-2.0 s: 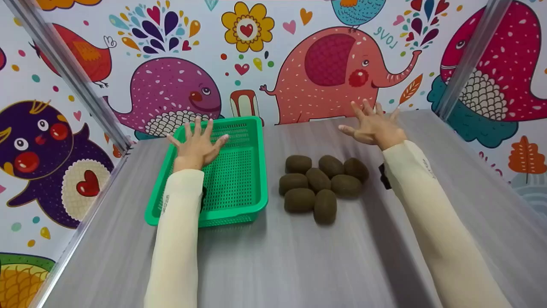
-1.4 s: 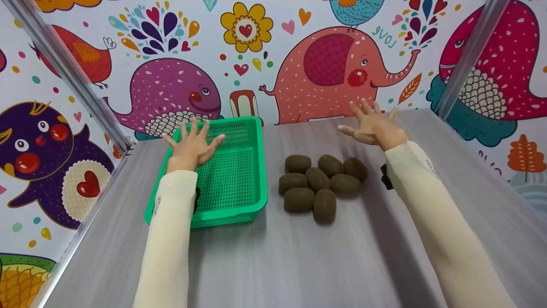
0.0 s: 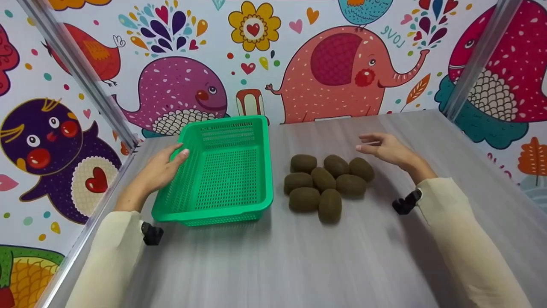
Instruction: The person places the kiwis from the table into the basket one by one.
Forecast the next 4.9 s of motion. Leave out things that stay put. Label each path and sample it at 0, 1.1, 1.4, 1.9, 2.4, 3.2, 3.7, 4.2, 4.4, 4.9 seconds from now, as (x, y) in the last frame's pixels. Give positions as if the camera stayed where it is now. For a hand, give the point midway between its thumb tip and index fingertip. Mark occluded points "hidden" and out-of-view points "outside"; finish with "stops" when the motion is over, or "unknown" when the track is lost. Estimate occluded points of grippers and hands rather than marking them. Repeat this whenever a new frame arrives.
brown kiwi: (362, 169) (362, 169) (361, 168) (361, 168) (362, 165) (351, 156) (339, 156) (320, 159) (311, 158) (287, 155)
left hand: (185, 150) (158, 184) (162, 188) (163, 189) (161, 191) stops
right hand: (357, 146) (361, 167) (361, 168) (362, 167) (364, 163) (356, 154) (344, 153) (324, 157) (315, 155) (288, 153)

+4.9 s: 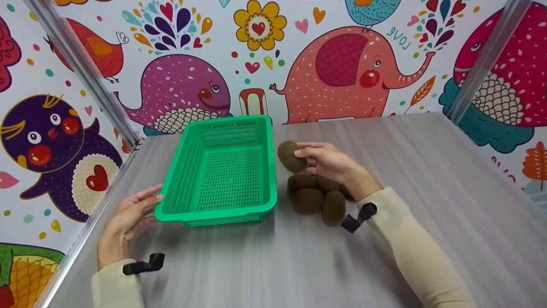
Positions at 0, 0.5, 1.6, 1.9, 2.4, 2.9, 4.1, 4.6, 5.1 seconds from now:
brown kiwi: (292, 157) (272, 155) (236, 174) (231, 181) (228, 191) (202, 203) stops
right hand: (293, 154) (272, 154) (234, 171) (228, 180) (225, 188) (220, 184) (281, 161) (313, 156) (335, 151)

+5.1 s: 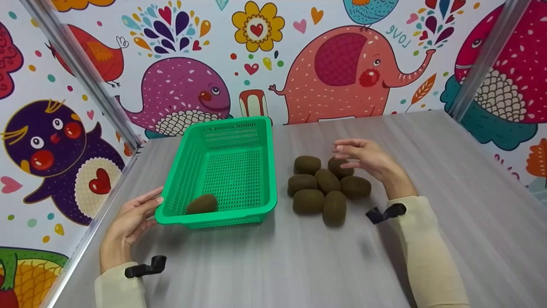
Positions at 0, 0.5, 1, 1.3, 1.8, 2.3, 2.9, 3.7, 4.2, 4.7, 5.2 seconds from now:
brown kiwi: (340, 168) (340, 168) (340, 168) (340, 167) (339, 167) (343, 159) (339, 148) (320, 149) (306, 150) (283, 148) (263, 147)
right hand: (335, 151) (346, 148) (347, 157) (342, 163) (340, 165) (347, 160) (344, 147) (325, 149) (306, 147) (283, 144) (261, 145)

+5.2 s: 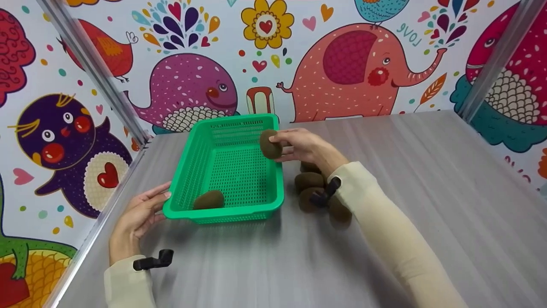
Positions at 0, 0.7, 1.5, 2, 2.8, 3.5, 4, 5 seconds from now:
brown kiwi: (271, 145) (247, 145) (246, 159) (216, 161) stops
right hand: (269, 142) (247, 142) (251, 152) (253, 147) (271, 133) (311, 146) (339, 155) (363, 165)

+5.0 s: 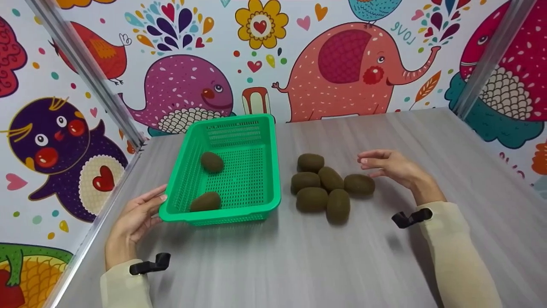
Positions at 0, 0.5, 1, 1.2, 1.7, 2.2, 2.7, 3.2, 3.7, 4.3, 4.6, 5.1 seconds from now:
brown kiwi: (359, 185) (359, 185) (359, 185) (359, 184) (359, 177) (355, 168) (341, 167) (335, 163) (318, 170) (296, 166) (283, 165) (260, 157)
right hand: (359, 164) (359, 173) (357, 183) (356, 185) (357, 179) (355, 167) (342, 167) (334, 162) (318, 167) (295, 162) (283, 161) (257, 155)

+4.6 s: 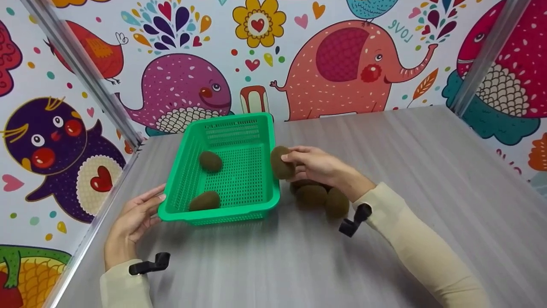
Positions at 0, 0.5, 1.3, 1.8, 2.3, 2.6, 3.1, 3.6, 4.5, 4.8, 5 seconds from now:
brown kiwi: (282, 163) (261, 155) (235, 172) (234, 177) (208, 180) stops
right hand: (282, 159) (256, 154) (233, 168) (236, 169) (236, 171) (236, 168) (250, 162) (265, 162) (296, 166) (311, 163) (318, 161)

